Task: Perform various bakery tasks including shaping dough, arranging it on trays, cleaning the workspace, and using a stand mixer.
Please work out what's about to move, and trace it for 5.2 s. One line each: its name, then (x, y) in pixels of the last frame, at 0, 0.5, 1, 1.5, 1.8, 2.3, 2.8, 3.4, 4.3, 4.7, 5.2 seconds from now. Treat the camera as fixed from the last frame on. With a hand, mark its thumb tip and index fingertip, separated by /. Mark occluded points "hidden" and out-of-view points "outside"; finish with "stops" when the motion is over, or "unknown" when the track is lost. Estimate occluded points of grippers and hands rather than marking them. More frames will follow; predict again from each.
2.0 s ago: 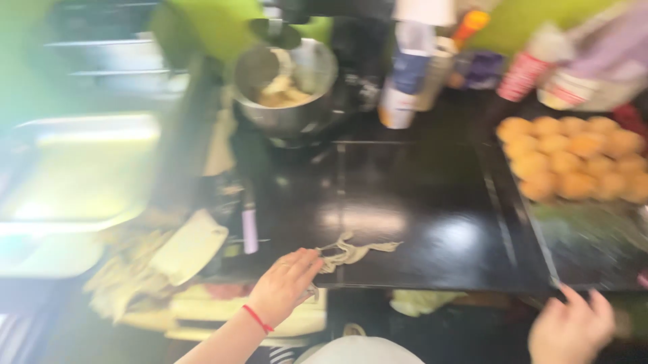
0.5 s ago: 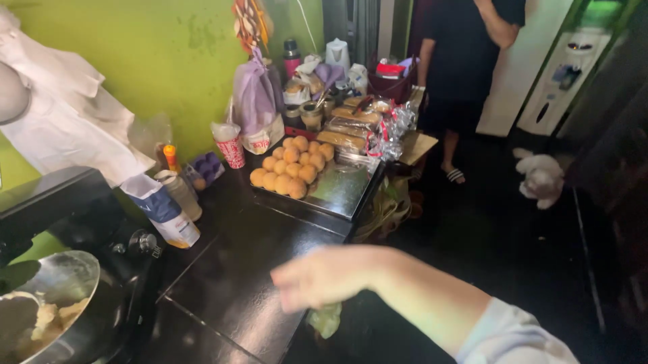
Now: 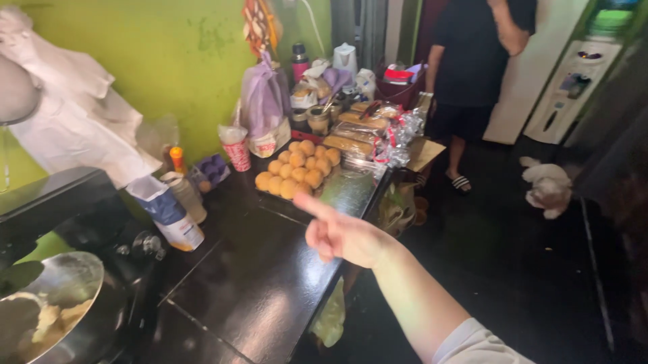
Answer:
right hand: (332, 228)/(292, 209) (241, 333)/(212, 318) (107, 310)/(81, 291) (97, 308)/(80, 303) (96, 308)/(82, 303) (96, 308)/(83, 304) (97, 309)/(84, 306) stops

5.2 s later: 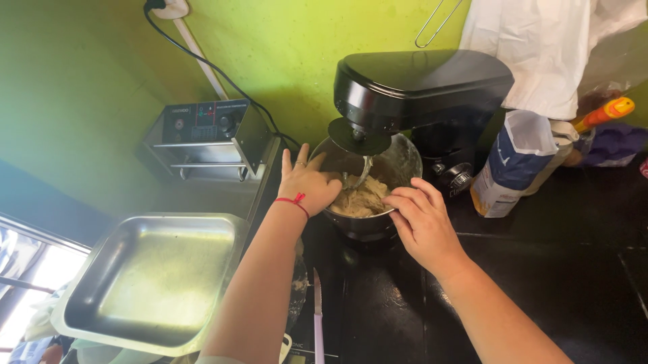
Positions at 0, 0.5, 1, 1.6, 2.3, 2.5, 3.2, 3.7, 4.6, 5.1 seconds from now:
steel mixing bowl: (366, 184) (366, 185) (358, 180) (355, 183) (359, 199) (385, 255) outside outside hidden hidden
lump of dough: (360, 198) (360, 198) (383, 197) (377, 199) hidden hidden outside outside outside outside
left hand: (335, 182)/(338, 175) (344, 189)/(336, 184) (370, 201)/(385, 173) (377, 184)/(370, 186) (273, 302)/(276, 266) (252, 339)/(267, 303) outside outside (364, 188)/(360, 181) (355, 195)/(334, 162)
right hand: (391, 211)/(385, 199) (390, 212)/(384, 199) (390, 216)/(390, 194) (385, 217)/(387, 201) (333, 200)/(360, 209) (348, 251)/(380, 263) outside outside unknown

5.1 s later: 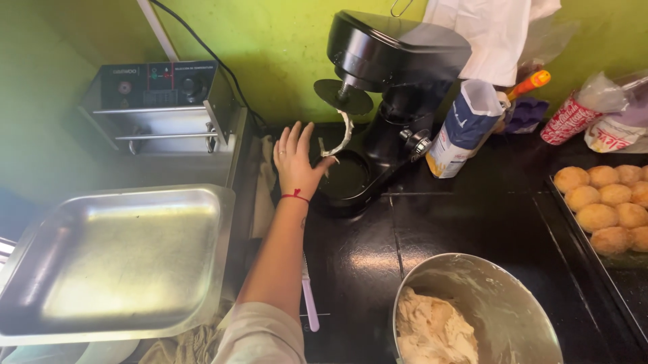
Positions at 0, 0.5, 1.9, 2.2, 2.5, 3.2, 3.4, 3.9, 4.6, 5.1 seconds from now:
steel mixing bowl: hidden (469, 340) (476, 326) (479, 281) stops
dough hook with black guard disc: (345, 115) (345, 115) (345, 115) (345, 115) (343, 109) (345, 113) (345, 111) (336, 128) outside outside
left hand: (331, 158)/(311, 125) (413, 251)/(413, 220) (500, 302)/(487, 294) (372, 166)/(364, 155) (351, 123)/(346, 132) (346, 110)/(344, 107) (347, 107)/(342, 105) (337, 130)/(326, 129) outside outside

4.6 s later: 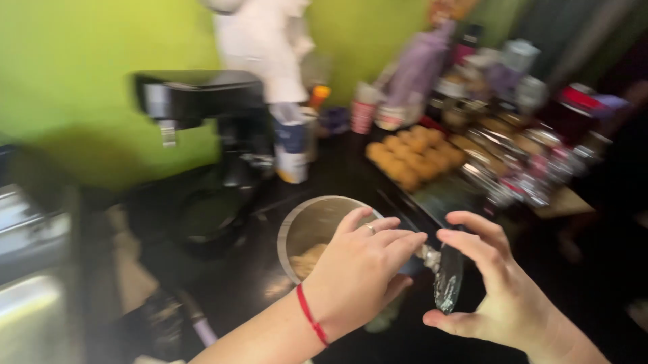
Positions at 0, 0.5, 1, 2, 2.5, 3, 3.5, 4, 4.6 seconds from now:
dough hook with black guard disc: (433, 263) (620, 350) (627, 355) (561, 335) (559, 308) (530, 299) (516, 304) (520, 313) (501, 318)
left hand: (405, 280)/(421, 243) (553, 343)/(575, 322) outside/(572, 340) (531, 325)/(527, 317) (451, 283)/(439, 278) (353, 265)/(338, 258) (496, 316)/(480, 225) (507, 318)/(512, 251) (415, 244)/(403, 204)
right hand: (427, 319)/(447, 236) outside/(633, 341) outside outside/(583, 328) (584, 355)/(586, 308) (557, 336)/(568, 295) (562, 328)/(527, 294) (562, 326)/(512, 300) (546, 326)/(495, 303)

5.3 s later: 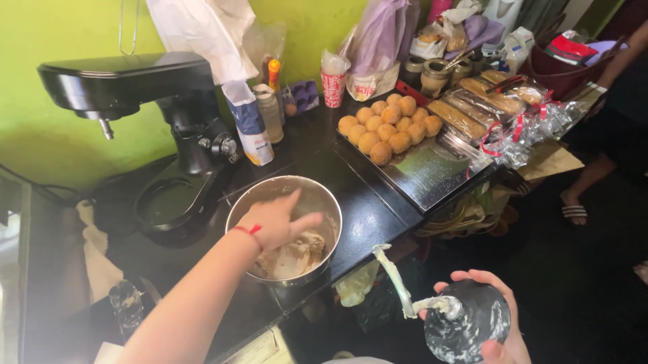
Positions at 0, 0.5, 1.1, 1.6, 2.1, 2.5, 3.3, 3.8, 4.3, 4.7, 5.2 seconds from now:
dough hook with black guard disc: (443, 306) (445, 306) (455, 305) (442, 306) (435, 294) (426, 304) (444, 288) (430, 286) (414, 277) (402, 275) (422, 265)
left hand: (323, 226)/(302, 192) (402, 296)/(396, 236) (309, 221)/(294, 220) (312, 222)/(308, 224) (378, 285)/(376, 235) (343, 224)/(350, 224) (313, 223)/(304, 202) (397, 301)/(417, 267) (389, 269)/(415, 248) (401, 252)/(404, 260) (358, 256)/(362, 251)
right hand: (490, 348)/(473, 280) (480, 324)/(481, 281) (497, 297)/(486, 286) (486, 302)/(487, 287) (411, 351)/(477, 304) (412, 359)/(467, 308) (443, 339)/(495, 280) (489, 308)/(445, 255) (471, 275)/(401, 270) (457, 271)/(390, 272) (475, 268)/(409, 251)

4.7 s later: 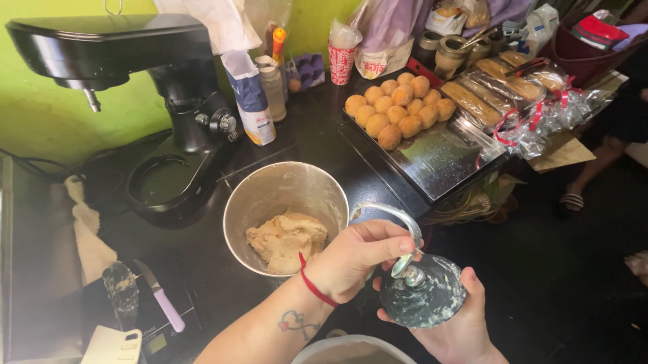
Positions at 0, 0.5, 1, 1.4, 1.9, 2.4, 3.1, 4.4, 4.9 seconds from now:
dough hook with black guard disc: (411, 268) (432, 258) (430, 250) (428, 252) (411, 256) (413, 257) (384, 278) (405, 257) (394, 259)
left hand: (413, 245)/(415, 253) (365, 246)/(369, 241) (307, 228)/(296, 224) (330, 191)/(329, 178) (372, 200)/(368, 201) (301, 213)/(295, 220) (333, 236)/(321, 237) (360, 264)/(359, 233) (355, 237)/(358, 240)
right hand: (469, 266)/(396, 263) (491, 265)/(418, 242) (487, 261)/(419, 235) (487, 264)/(427, 241) (470, 271)/(409, 241) (466, 281)/(422, 239) (376, 338)/(422, 273) (387, 309)/(456, 267) (365, 309)/(440, 282)

